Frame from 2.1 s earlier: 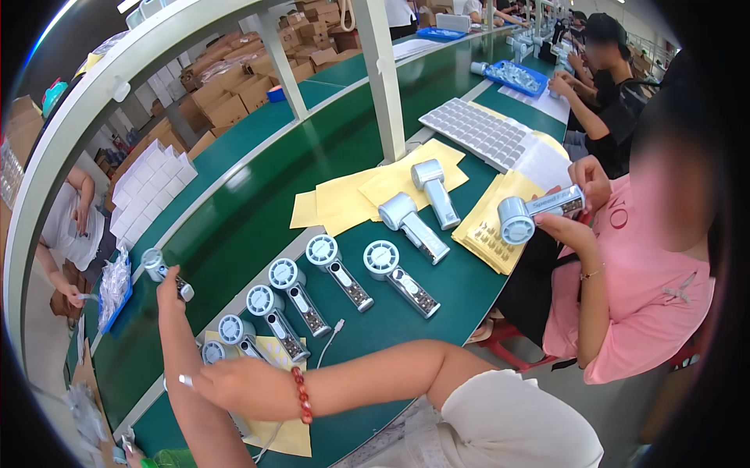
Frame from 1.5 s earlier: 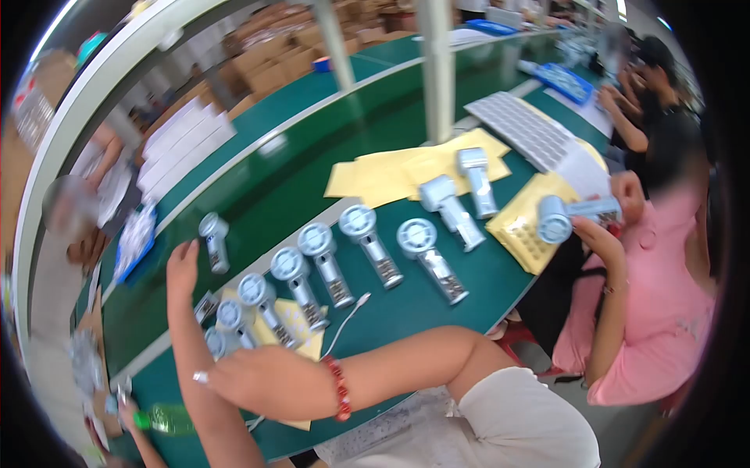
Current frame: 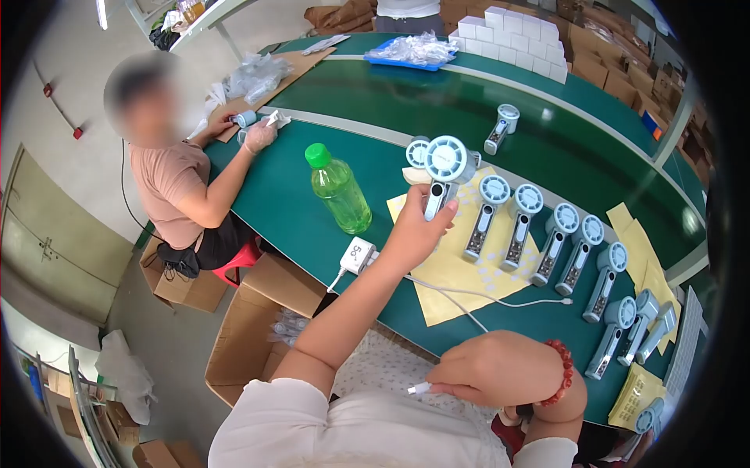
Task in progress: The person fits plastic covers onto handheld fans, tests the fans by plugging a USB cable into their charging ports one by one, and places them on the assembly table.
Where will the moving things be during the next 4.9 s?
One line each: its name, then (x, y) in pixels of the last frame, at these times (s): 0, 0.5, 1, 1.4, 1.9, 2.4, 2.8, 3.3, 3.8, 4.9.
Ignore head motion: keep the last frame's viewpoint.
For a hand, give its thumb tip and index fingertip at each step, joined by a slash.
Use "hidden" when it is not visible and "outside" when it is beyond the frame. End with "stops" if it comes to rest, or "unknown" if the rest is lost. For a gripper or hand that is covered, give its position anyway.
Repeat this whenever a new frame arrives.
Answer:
light blue handheld fan: (443, 173) (509, 138) (537, 96) (521, 102) (529, 137) (521, 189) (519, 129) (525, 128) (527, 130) (510, 125)
white USB cable: (469, 314) (468, 308) (521, 294) (514, 292) (532, 297) (538, 295) (533, 297) (535, 297) (520, 289) (506, 297)
left hand: (454, 201)/(438, 193) (504, 149)/(519, 136) (514, 94)/(536, 99) (532, 106)/(529, 102) (554, 166)/(551, 141) (559, 175)/(542, 152) (519, 110)/(528, 117) (530, 118)/(535, 113) (528, 129)/(542, 115) (521, 120)/(536, 127)
right hand: (439, 392)/(437, 385) (492, 326)/(489, 317) (554, 216)/(549, 218) (543, 205)/(542, 207) (550, 203)/(547, 199) (567, 195)/(561, 192) (566, 200)/(565, 205) (562, 205)/(564, 212) (548, 218)/(554, 223) (528, 216)/(536, 222)

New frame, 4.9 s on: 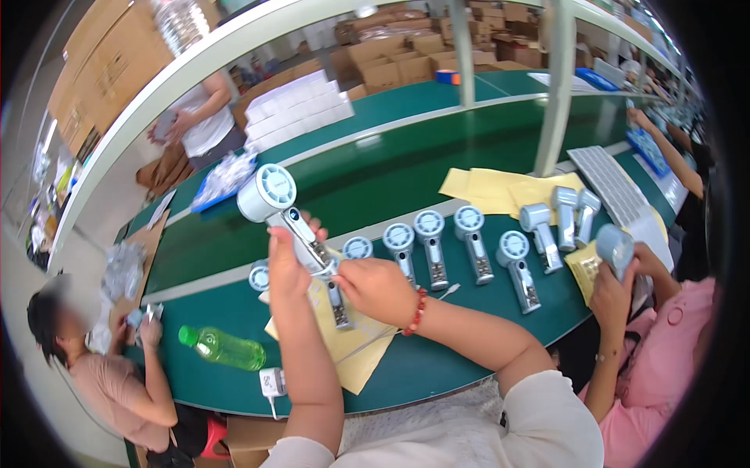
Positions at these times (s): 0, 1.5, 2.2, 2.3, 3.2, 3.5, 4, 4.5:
light blue handheld fan: (289, 220) (273, 214) (245, 233) stops
light blue handheld fan: (337, 307) (335, 275) (317, 219) (316, 217) (250, 240) (256, 231) (294, 279) (297, 303)
white USB cable: (369, 344) (339, 362) (360, 345) (357, 344) (361, 345) (363, 343) (365, 341) (370, 340)
left hand: (272, 230)/(298, 214) (312, 203)/(306, 209) (252, 233)/(270, 221) (273, 214)/(323, 202) (246, 245)/(261, 218) (246, 230)/(261, 214) (327, 264)/(294, 247) (322, 270)/(287, 261)
right hand: (338, 280)/(349, 278) (338, 332)/(343, 312) (332, 263)/(347, 257) (332, 268)/(345, 255) (337, 281)/(339, 283) (338, 270)/(337, 272) (347, 269)/(347, 269) (346, 271)/(344, 273)

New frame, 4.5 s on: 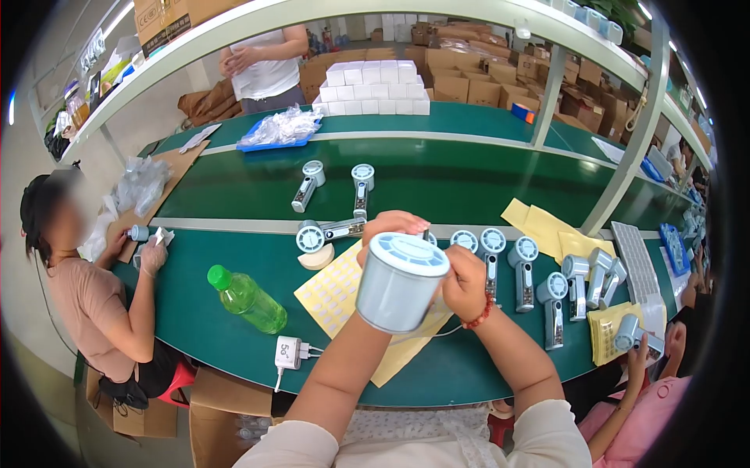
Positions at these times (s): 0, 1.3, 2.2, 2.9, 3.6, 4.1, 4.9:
light blue handheld fan: (401, 278) (394, 190) (403, 187) (433, 192) (378, 185) (372, 181) (372, 181)
light blue handheld fan: (429, 283) (429, 283) (429, 283) (429, 283) (437, 251) (462, 231) (406, 222)
white USB cable: (439, 335) (428, 338) (426, 337) (427, 341) (406, 354) (438, 347) (423, 338)
left hand: (442, 252)/(412, 230) (408, 193)/(414, 177) (405, 186)/(404, 192) (449, 196)/(437, 195) (386, 190)/(374, 181) (404, 200)/(391, 194) (385, 199)/(407, 212)
right hand: (440, 260)/(433, 261) (434, 265)/(437, 273) (433, 256)/(442, 265) (445, 258)/(445, 263) (422, 292)/(431, 282) (445, 264)/(461, 265) (434, 274)/(437, 280)

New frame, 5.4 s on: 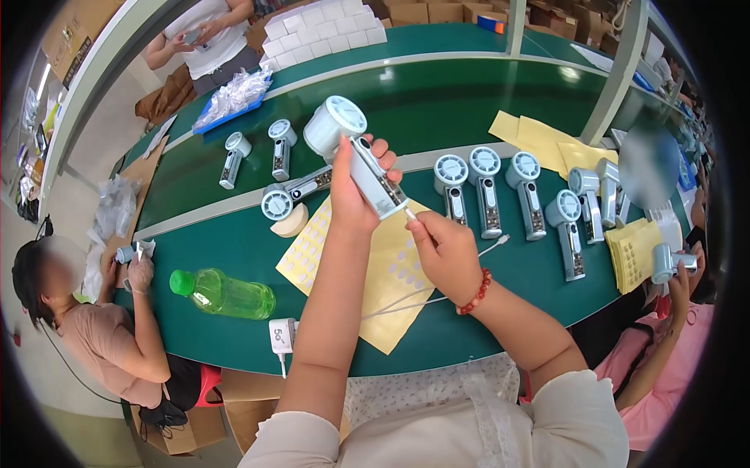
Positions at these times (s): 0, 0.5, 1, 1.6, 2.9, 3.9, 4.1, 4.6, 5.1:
light blue handheld fan: (355, 158) (376, 164) (367, 158) (371, 161) (368, 153) (390, 167) (395, 145) (349, 113) (351, 115)
light blue handheld fan: (452, 186) (452, 186) (452, 186) (452, 186) (452, 186) (452, 186) (452, 186) (452, 186) (446, 171)
white USB cable: (404, 307) (418, 308) (413, 307) (413, 311) (418, 319) (445, 329) (441, 324) (430, 308) (447, 302)
left hand: (339, 138)/(369, 139) (352, 145)/(379, 146) (350, 141)/(379, 143) (352, 150)/(379, 148) (396, 155)/(392, 139) (356, 163)/(405, 142) (408, 143)/(398, 145) (368, 115)/(364, 126) (355, 122)/(338, 124)
right hand: (412, 225)/(415, 228) (412, 226)/(423, 237) (414, 231)/(423, 238) (413, 233)/(427, 244) (413, 241)/(407, 250) (414, 246)/(394, 260) (421, 217)/(413, 227) (432, 223)/(450, 212) (445, 203)/(462, 191)

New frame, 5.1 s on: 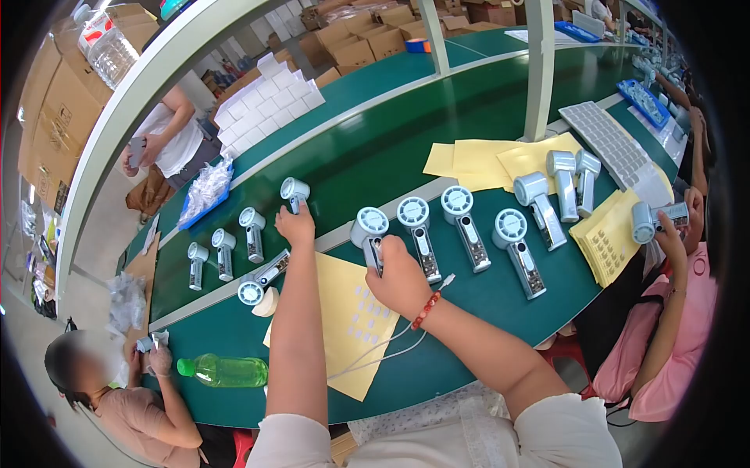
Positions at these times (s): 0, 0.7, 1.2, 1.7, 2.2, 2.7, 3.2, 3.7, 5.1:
light blue handheld fan: (294, 197) (277, 217) stops
light blue handheld fan: (371, 236) (310, 273) (303, 270) (304, 270) (304, 268) (291, 280) (268, 369) (307, 408) (338, 401)
white USB cable: (393, 353) (404, 351) (409, 366) (412, 367) (417, 366) (412, 369) (401, 368) (395, 343) (395, 343)
left hand: (300, 202)/(288, 206) (298, 267)/(309, 260) (289, 267)/(303, 259) (305, 271)/(311, 259) (309, 269)/(310, 256) (312, 283)/(301, 274) (266, 386)/(268, 347) (361, 397)/(360, 365) (324, 397)/(325, 388)
right hand: (374, 267)/(385, 253) (358, 265)/(359, 277) (342, 294)/(340, 308) (346, 300)/(346, 313) (346, 294)/(345, 310) (347, 292)/(348, 310) (333, 314)/(325, 295) (322, 432)/(289, 406) (361, 407)/(342, 392)

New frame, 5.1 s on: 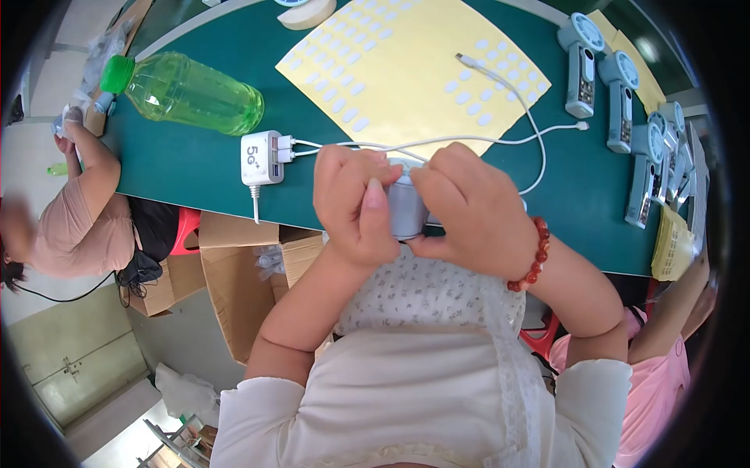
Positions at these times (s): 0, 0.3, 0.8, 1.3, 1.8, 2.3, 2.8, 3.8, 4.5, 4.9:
light blue handheld fan: (408, 206) (411, 204) (416, 195) (440, 196) outside outside outside stops
light blue handheld fan: (581, 62) (581, 62) (581, 62) (581, 62) (581, 62) (582, 56) (582, 49) outside outside (489, 10)
white USB cable: (541, 146) (541, 146) (541, 146) (541, 146) (541, 146) (541, 146) (541, 146) (562, 190) (555, 195) (555, 203)
left hand: (387, 189)/(387, 169) (411, 199)/(400, 169) (393, 160)/(386, 171) (393, 180)/(400, 175) outside outside/(523, 6) (541, 4)/(549, 19) outside outside outside
right hand: (426, 230)/(425, 190) (420, 226)/(426, 181) (414, 223)/(413, 170) (456, 237)/(459, 184) outside outside (572, 75)/(598, 86) (553, 69)/(583, 66) (563, 67)/(558, 73) (566, 72)/(567, 76)

